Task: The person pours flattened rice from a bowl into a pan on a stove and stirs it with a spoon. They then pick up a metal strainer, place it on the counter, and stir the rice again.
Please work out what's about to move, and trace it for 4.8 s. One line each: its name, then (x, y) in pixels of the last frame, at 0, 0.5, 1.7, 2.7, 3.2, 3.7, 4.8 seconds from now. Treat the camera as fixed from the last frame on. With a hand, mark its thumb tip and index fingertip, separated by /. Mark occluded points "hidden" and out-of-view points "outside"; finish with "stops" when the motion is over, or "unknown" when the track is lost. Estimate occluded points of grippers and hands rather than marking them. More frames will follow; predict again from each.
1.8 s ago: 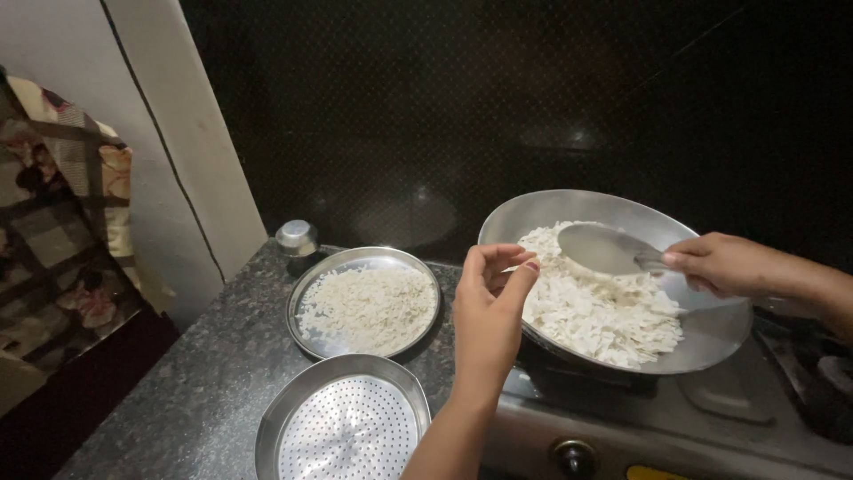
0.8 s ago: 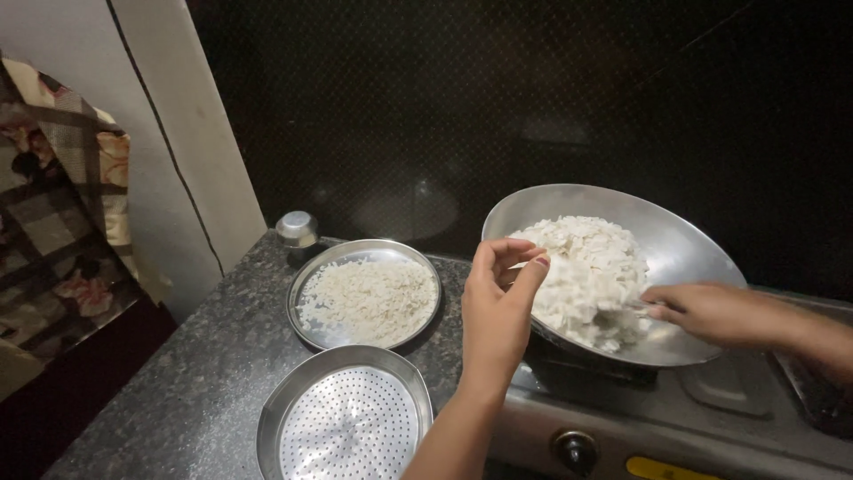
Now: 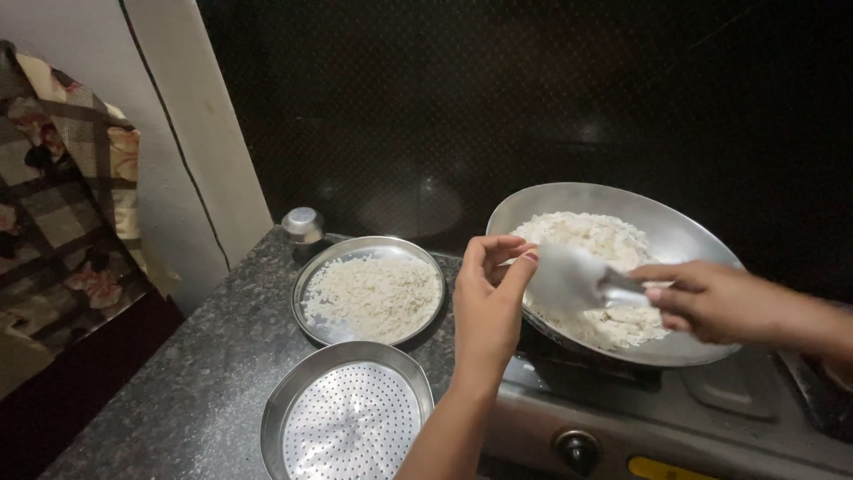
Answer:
steel serving spoon: (586, 280) (632, 314) (610, 212) (671, 219) (658, 294) (643, 263) (610, 291)
left hand: (531, 256)/(520, 243) (524, 257)/(516, 246) (521, 258)/(511, 248) (538, 270)/(529, 257) (533, 265)/(525, 253) (534, 262)/(526, 250) (529, 258)/(521, 246)
right hand: (649, 292)/(630, 287) (704, 319)/(696, 313) (683, 212)/(652, 208) (750, 231)/(733, 216) (671, 296)/(674, 288) (695, 271)/(706, 294) (662, 302)/(668, 316)

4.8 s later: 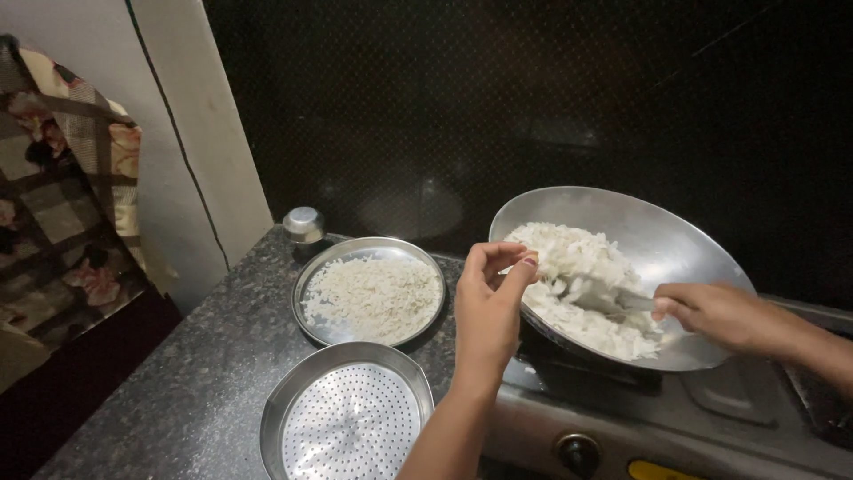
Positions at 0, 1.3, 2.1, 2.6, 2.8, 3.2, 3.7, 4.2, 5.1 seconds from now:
steel serving spoon: (610, 295) (664, 312) (696, 216) (565, 242) (591, 283) (679, 206) (663, 295) (641, 249) (584, 301)
left hand: (529, 261)/(521, 248) (524, 257)/(519, 248) (519, 254)/(517, 246) stops
right hand: (663, 306)/(669, 320) (721, 334)/(738, 323) (772, 233)/(769, 227) (651, 240)/(609, 231) (673, 250)/(626, 256) (761, 224)/(736, 210) (668, 296)/(662, 282) (687, 265)/(680, 270) (641, 315)/(627, 303)

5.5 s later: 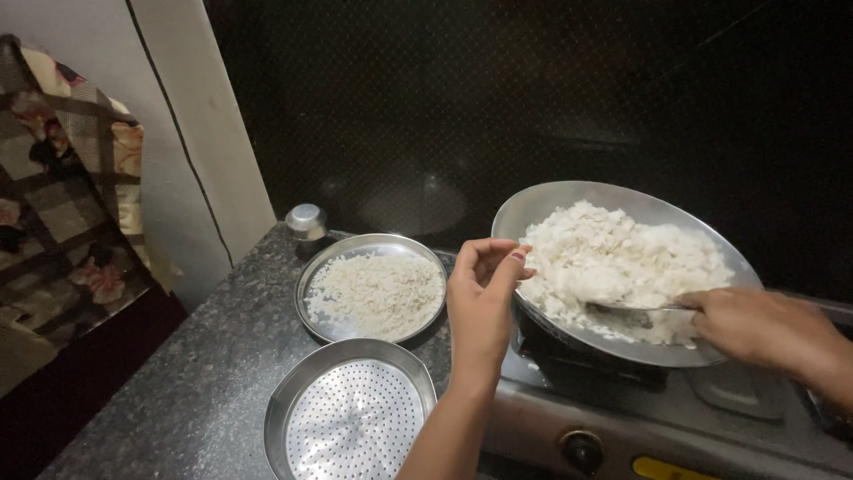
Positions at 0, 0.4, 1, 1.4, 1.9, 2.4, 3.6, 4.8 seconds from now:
steel serving spoon: (640, 313) (618, 254) (719, 268) (629, 310) (657, 226) (723, 226) (667, 219) (644, 252)
right hand: (685, 324)/(688, 311) (715, 277)/(693, 253) (771, 293)/(756, 255) (651, 313)/(649, 314) (728, 260)/(728, 261) (792, 249)/(780, 226) (740, 224)/(722, 220) (698, 267)/(699, 287)

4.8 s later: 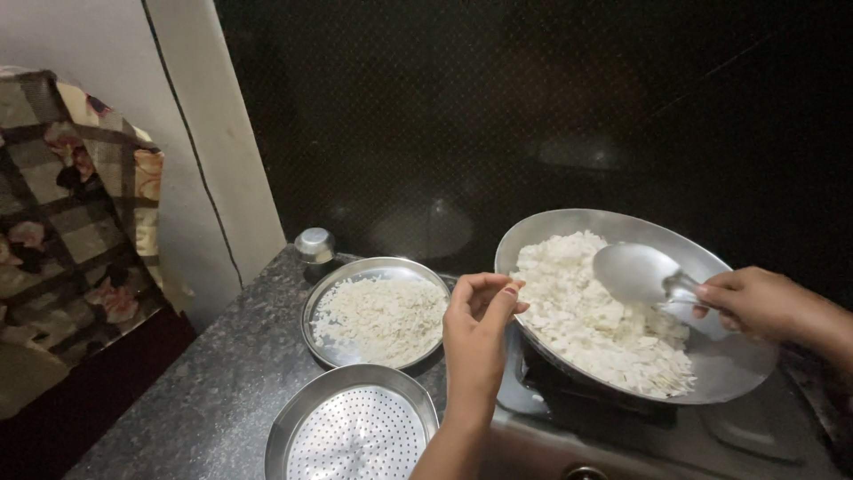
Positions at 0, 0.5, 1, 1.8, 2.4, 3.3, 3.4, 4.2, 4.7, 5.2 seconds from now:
steel serving spoon: (648, 277) (646, 324) (634, 300) (610, 271) (628, 292) (653, 324) (650, 327) (634, 351) (633, 335) (641, 310)
left hand: (510, 287)/(507, 280) (516, 291)/(514, 284) (517, 290)/(516, 283) (713, 376)/(670, 345) (730, 412)/(690, 393) outside/(697, 448) outside/(701, 456) outside outside/(668, 458) (735, 447)/(681, 425)
right hand: (702, 293)/(705, 313) (705, 343)/(701, 341) (687, 324)/(690, 320) (654, 343)/(622, 332) (658, 378)/(619, 363) (673, 436)/(630, 395) (668, 440)/(628, 402) (641, 460)/(613, 416) (645, 448)/(604, 403) (660, 415)/(614, 374)

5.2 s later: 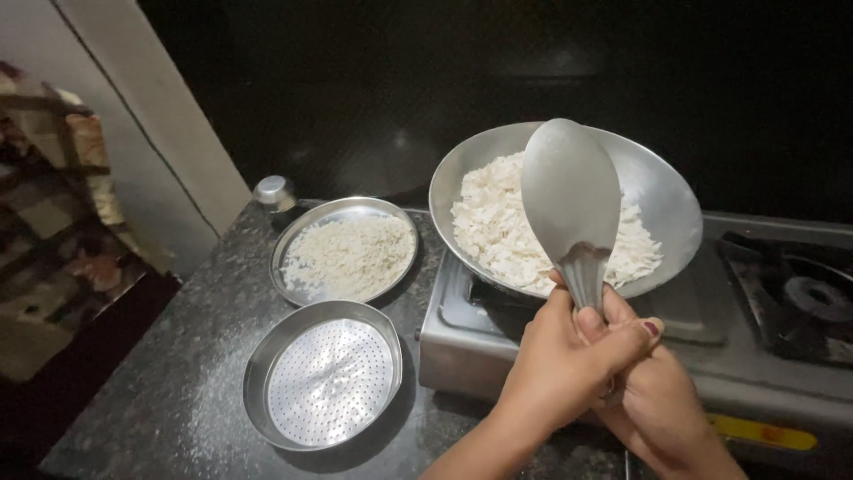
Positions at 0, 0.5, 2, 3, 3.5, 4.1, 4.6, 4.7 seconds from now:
steel serving spoon: (574, 215) (546, 209) (572, 164) (631, 185) (581, 205) (623, 154) (650, 211) (658, 225)
left hand: (646, 325)/(611, 315) (621, 312)/(591, 309) (497, 192)/(493, 189) (488, 171)/(498, 161) (493, 179)/(500, 166) (498, 180)/(504, 166) stops
right hand: (591, 308)/(556, 278) (564, 302)/(531, 270) (620, 197)/(614, 207) (647, 185)/(651, 173) (608, 199)/(622, 207) (667, 166)/(676, 147) (694, 207)/(687, 189) (678, 225)/(675, 209)

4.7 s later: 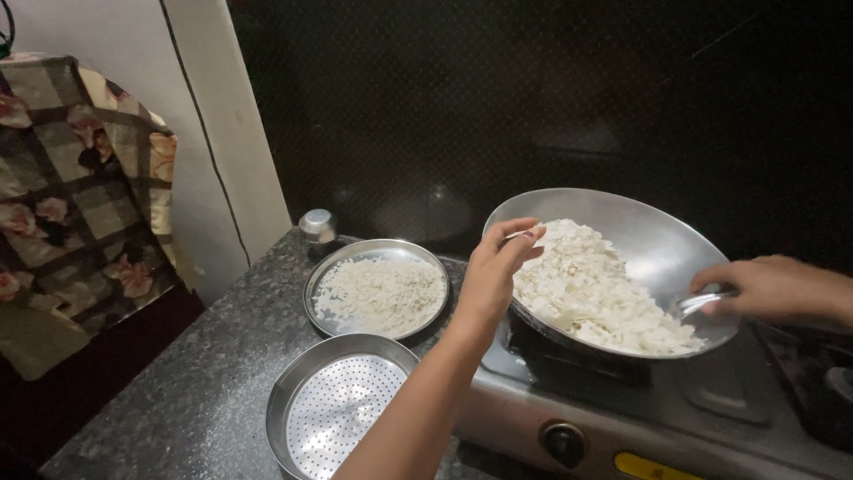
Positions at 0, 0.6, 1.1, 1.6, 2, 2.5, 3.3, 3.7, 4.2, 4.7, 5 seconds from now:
steel serving spoon: (686, 305) (632, 251) (702, 254) (634, 325) (612, 260) (667, 211) (560, 267) (636, 203) (612, 236) (647, 238) (662, 234)
left hand: (528, 237)/(534, 223) (523, 236)/(529, 224) (525, 238)/(530, 224) (529, 239)/(533, 226) (522, 240)/(528, 227) (524, 236)/(527, 224) (498, 233)/(502, 222) (506, 234)/(508, 223) (512, 238)/(516, 224) (515, 236)/(519, 224) (517, 234)/(522, 221)
right hand: (709, 308)/(705, 290) (684, 257)/(691, 276) (766, 242)/(754, 230) (684, 317)/(683, 319) (678, 272)/(669, 285) (739, 219)/(738, 214) (635, 229)/(594, 237) (730, 196)/(698, 197) (661, 246)/(651, 227) (711, 241)/(690, 225) (729, 244)/(715, 228)

